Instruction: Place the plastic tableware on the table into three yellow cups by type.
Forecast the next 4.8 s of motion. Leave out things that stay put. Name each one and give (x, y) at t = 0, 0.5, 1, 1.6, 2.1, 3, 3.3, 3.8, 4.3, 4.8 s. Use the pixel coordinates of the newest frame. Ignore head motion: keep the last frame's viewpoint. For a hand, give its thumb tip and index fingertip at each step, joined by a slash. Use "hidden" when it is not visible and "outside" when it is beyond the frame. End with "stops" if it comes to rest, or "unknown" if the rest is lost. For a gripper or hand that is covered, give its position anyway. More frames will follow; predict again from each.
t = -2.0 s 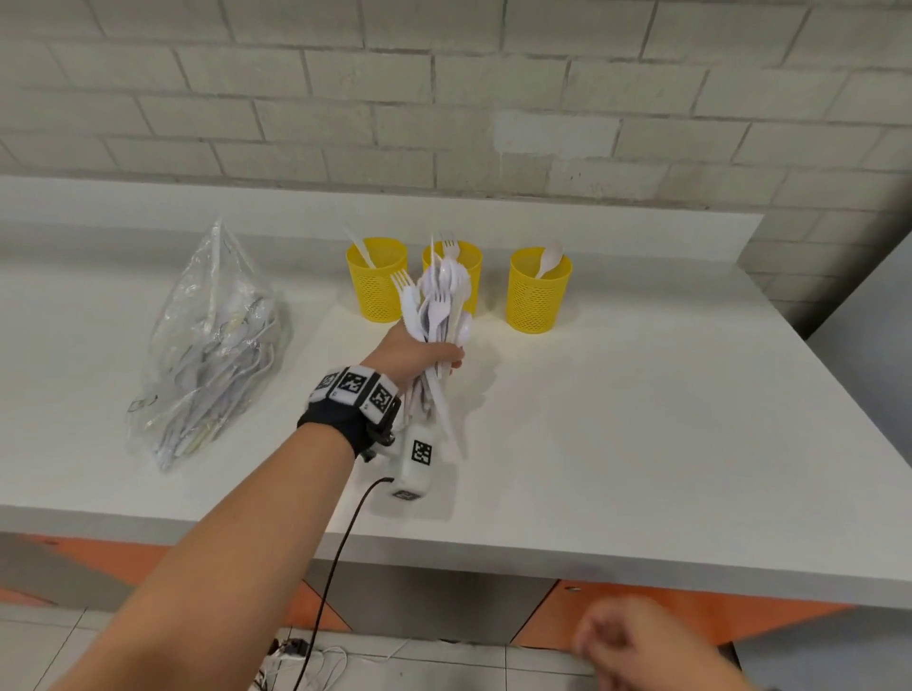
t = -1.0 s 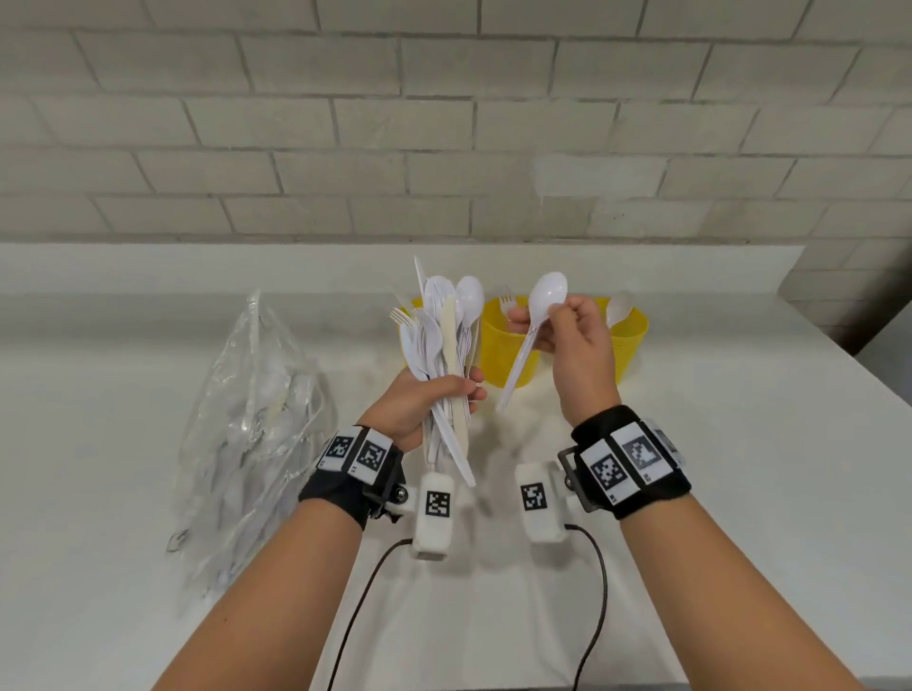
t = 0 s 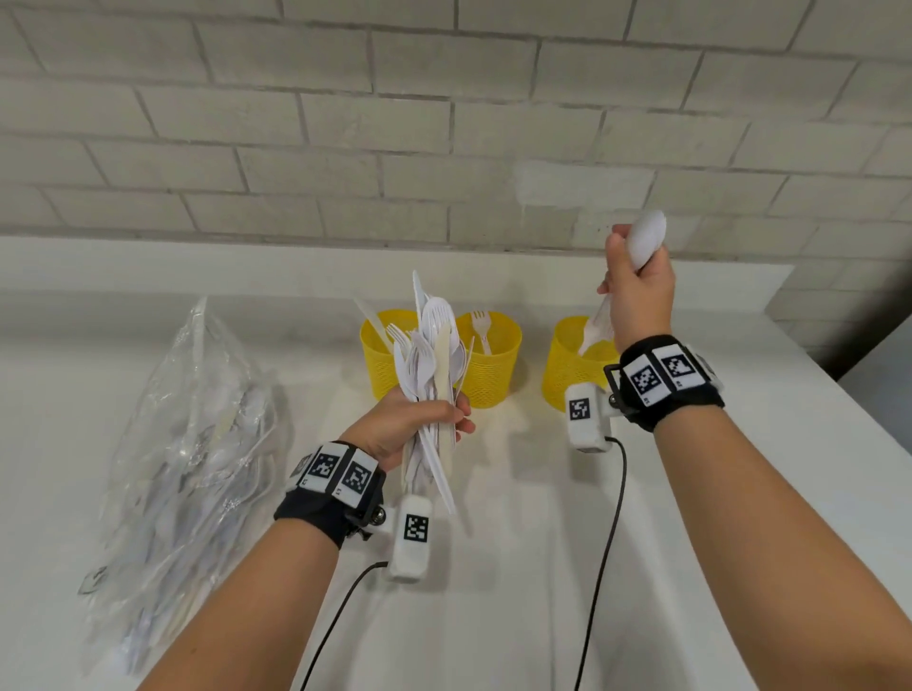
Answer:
bunch of mixed white plastic cutlery: (430, 382) (439, 376) (450, 375) (445, 378) (425, 379) (422, 365) (412, 363) (338, 350) (350, 359) (394, 354)
pair of white plastic spoons: (627, 271) (573, 339) hidden hidden hidden hidden hidden hidden hidden hidden
white plastic fork: hidden hidden hidden (469, 336) (517, 264) hidden hidden hidden hidden hidden
pair of cream knives: (443, 382) (457, 368) (471, 369) hidden hidden (455, 363) (457, 363) (444, 263) hidden hidden
left hand: (462, 418)/(466, 402) (473, 408)/(474, 384) (486, 406)/(483, 382) (480, 408)/(475, 380) (462, 412)/(455, 397) (460, 387)/(456, 358) (447, 384)/(440, 356) (369, 375)/(369, 359) (385, 380)/(380, 373) (423, 390)/(419, 359)
right hand: (615, 236)/(614, 231) (569, 293)/(586, 281) (480, 309)/(490, 324) (463, 321)/(477, 320) (529, 228)/(544, 224) (444, 353)/(439, 351) (454, 341)/(443, 339) (452, 237)/(450, 218) (398, 291)/(405, 282) (374, 352)/(398, 337)

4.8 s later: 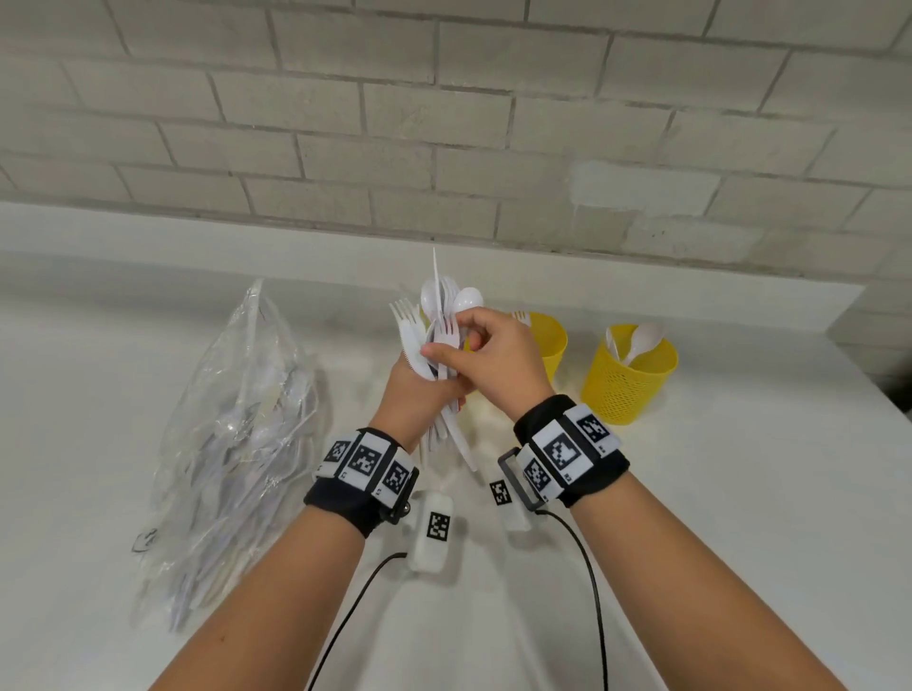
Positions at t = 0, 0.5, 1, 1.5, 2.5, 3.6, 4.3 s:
bunch of mixed white plastic cutlery: (439, 349) (466, 350) (480, 358) (473, 358) (475, 350) (509, 340) (510, 335)
small bunch of white plastic forks: (447, 349) (480, 346) (506, 335) (592, 253) hidden hidden hidden
small bunch of white plastic spoons: hidden hidden hidden hidden (514, 337) (561, 336) (681, 301)
pair of white plastic knives: hidden hidden hidden hidden (469, 307) (503, 297) (509, 298)
left hand: (466, 387)/(464, 356) (502, 386)/(498, 347) (525, 392)/(506, 350) (503, 383)/(494, 369) (506, 363)/(516, 351) (542, 349)/(548, 330) (536, 346)/(536, 356)
right hand: (422, 346)/(445, 332) (467, 336)/(489, 358) (505, 304)/(514, 322) (622, 221)/(623, 226) (502, 308)/(503, 315) (562, 302)/(559, 292) (674, 270)/(689, 251)

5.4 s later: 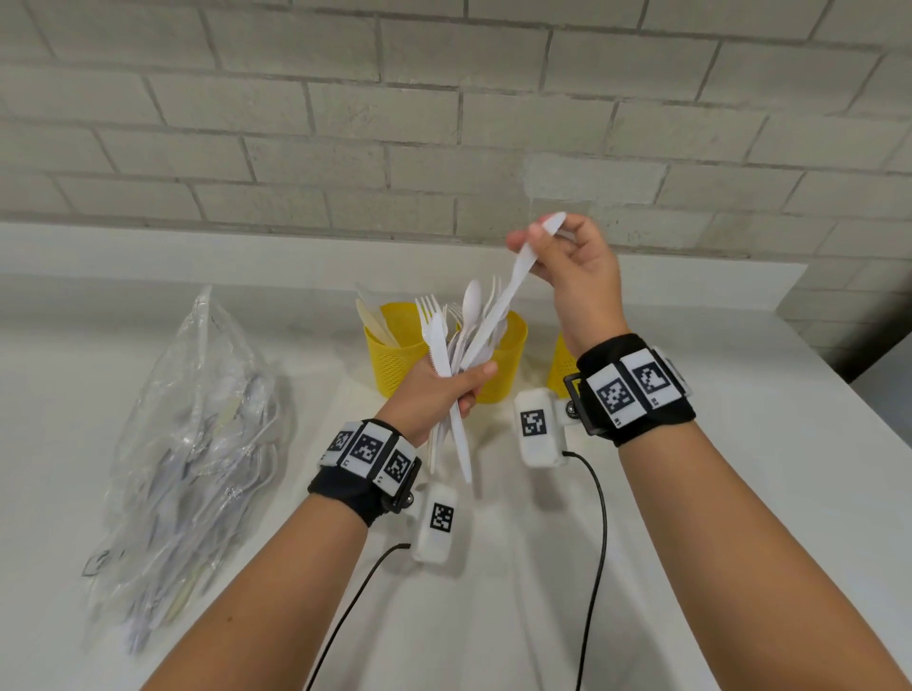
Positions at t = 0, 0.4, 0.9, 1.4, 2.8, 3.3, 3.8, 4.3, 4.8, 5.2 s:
bunch of mixed white plastic cutlery: (455, 359) (438, 353) (405, 336) (336, 337) (415, 333) (431, 340) (430, 338) (440, 330) (413, 322) (404, 320)
pair of white plastic knives: (512, 286) (465, 300) (457, 282) (419, 253) (368, 316) stops
small bunch of white plastic forks: hidden hidden hidden hidden (488, 274) (483, 277) (484, 326) (498, 310) (541, 256) (514, 267)
left hand: (494, 368)/(487, 368) (481, 364)/(464, 332) (438, 339)/(430, 344) (360, 336)/(365, 340) (441, 327)/(445, 329) (475, 341)/(458, 340) (455, 350)/(463, 334) (462, 311)/(472, 356) (428, 312)/(449, 321) (418, 311)/(438, 320)
right hand: (531, 231)/(540, 225) (423, 320)/(449, 325) (470, 255)/(469, 262) (428, 213)/(418, 201) (467, 270)/(470, 256) (461, 270)/(487, 277) (450, 318)/(455, 316) (461, 292)/(465, 292) (553, 223)/(551, 207) (508, 238)/(506, 229)

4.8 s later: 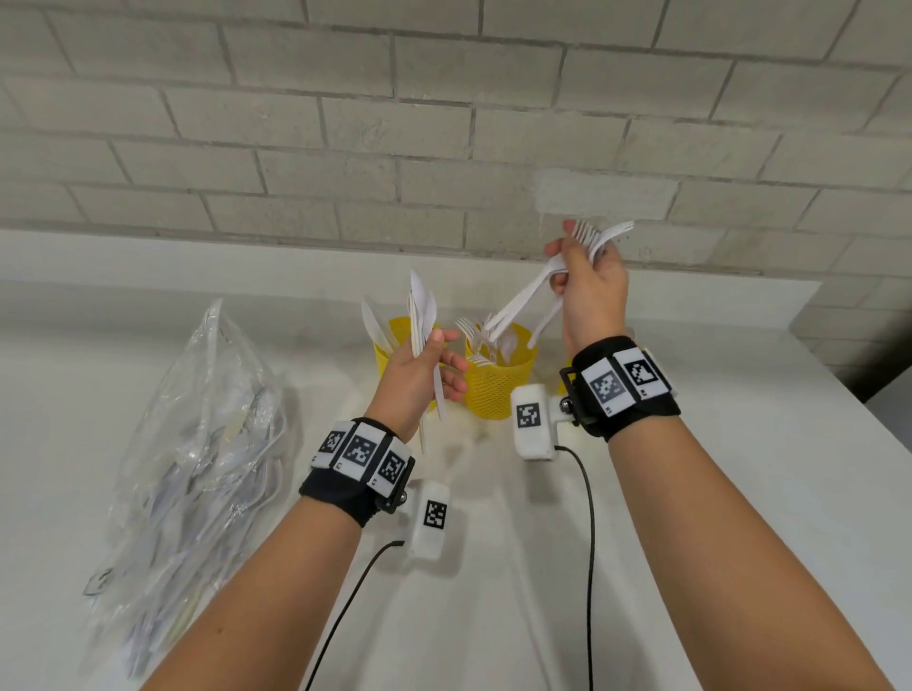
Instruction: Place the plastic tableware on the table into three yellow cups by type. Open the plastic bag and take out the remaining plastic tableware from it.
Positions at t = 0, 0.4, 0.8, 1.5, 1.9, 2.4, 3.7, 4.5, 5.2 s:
bunch of mixed white plastic cutlery: (423, 339) (414, 336) (424, 341) (457, 361) (450, 361) (383, 241) hidden hidden hidden
clear plastic bag of cutlery: (195, 487) (195, 487) (195, 487) (195, 487) (195, 487) (195, 487) (189, 501) (536, 506) (517, 507)
small bunch of white plastic forks: (556, 276) (527, 285) (483, 335) hidden hidden hidden hidden hidden hidden
small bunch of white plastic spoons: hidden hidden (433, 323) (483, 332) (527, 314) (625, 308) (614, 351) (614, 351) hidden
left hand: (438, 329)/(460, 338) (428, 328)/(448, 337) (446, 335)/(463, 342) (487, 331)/(499, 335) (469, 337)/(497, 360) (411, 209)/(413, 258) (188, 437)/(233, 418) (425, 445)/(430, 427) (436, 419)/(440, 402)
right hand: (567, 241)/(565, 225) (521, 255)/(518, 246) (479, 319)/(490, 293) (489, 300)/(475, 290) (547, 292)/(538, 260) (638, 285)/(622, 251) (375, 387)/(346, 355) (641, 452)/(639, 445) (464, 414)/(465, 399)

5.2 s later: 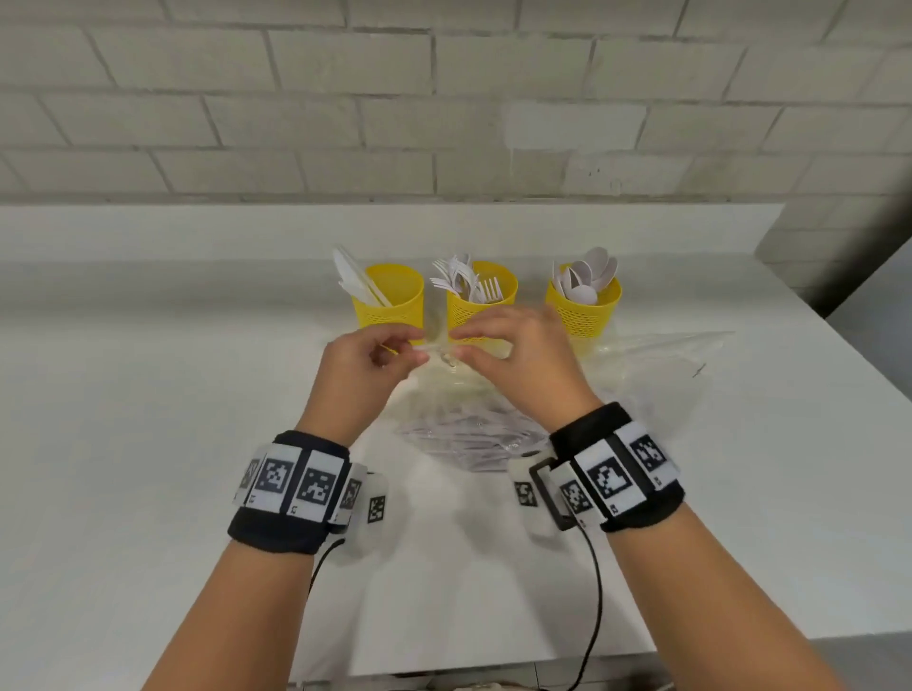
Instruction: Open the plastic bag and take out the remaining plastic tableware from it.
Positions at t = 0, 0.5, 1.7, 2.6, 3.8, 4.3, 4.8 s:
clear plastic bag of cutlery: (506, 406) (497, 390) (523, 412) (523, 433) (521, 453) (528, 450) (526, 446)
left hand: (423, 352)/(425, 335) (382, 315)/(387, 301) (520, 369)/(528, 373) (495, 463)/(485, 437) (495, 499)/(510, 429) (500, 490)/(513, 416) (513, 482)/(514, 420)
right hand: (449, 343)/(449, 331) (523, 310)/(525, 311) (546, 382)/(542, 399) (571, 440)/(555, 420) (565, 461)/(554, 393) (566, 463)/(573, 405) (563, 487)/(560, 423)

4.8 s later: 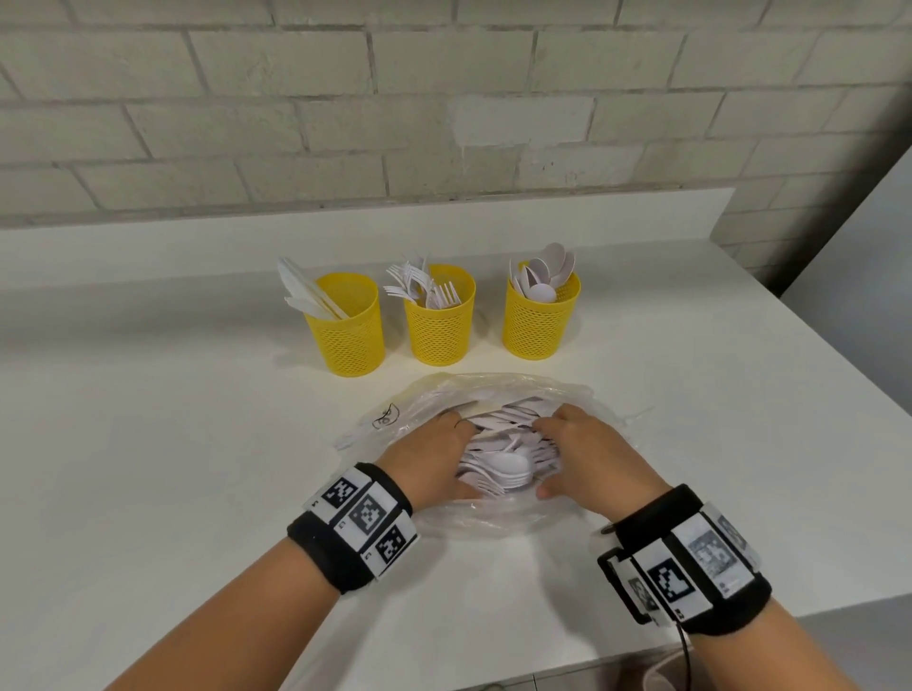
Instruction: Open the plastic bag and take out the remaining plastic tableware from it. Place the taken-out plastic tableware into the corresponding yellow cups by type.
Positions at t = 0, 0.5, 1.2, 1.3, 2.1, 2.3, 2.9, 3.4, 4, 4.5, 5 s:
bunch of mixed white plastic cutlery: hidden hidden (497, 469) (496, 470) (499, 392) (491, 375) (428, 269) (428, 297) (426, 310) (433, 312) (423, 310)
pair of white plastic spoons: hidden hidden hidden hidden hidden hidden (462, 228) (482, 230) (494, 256) (504, 228) (583, 157)
left hand: (483, 491)/(482, 426) (484, 491)/(482, 441) (468, 495)/(467, 477) (469, 494)/(472, 478) (496, 438)/(497, 405) (484, 420)/(487, 402) (471, 292)/(472, 281) (475, 325)/(472, 321) (468, 343)/(469, 329) (470, 346)/(465, 347) (459, 331)/(456, 332)
right hand: (532, 492)/(527, 426) (542, 486)/(522, 422) (566, 439)/(551, 422) (567, 433)/(550, 418) (553, 395)/(535, 385) (545, 392)/(535, 382) (501, 256)/(480, 256) (497, 192)/(472, 188) (453, 262)/(444, 243) (479, 208)/(481, 195) (574, 123)/(569, 123)

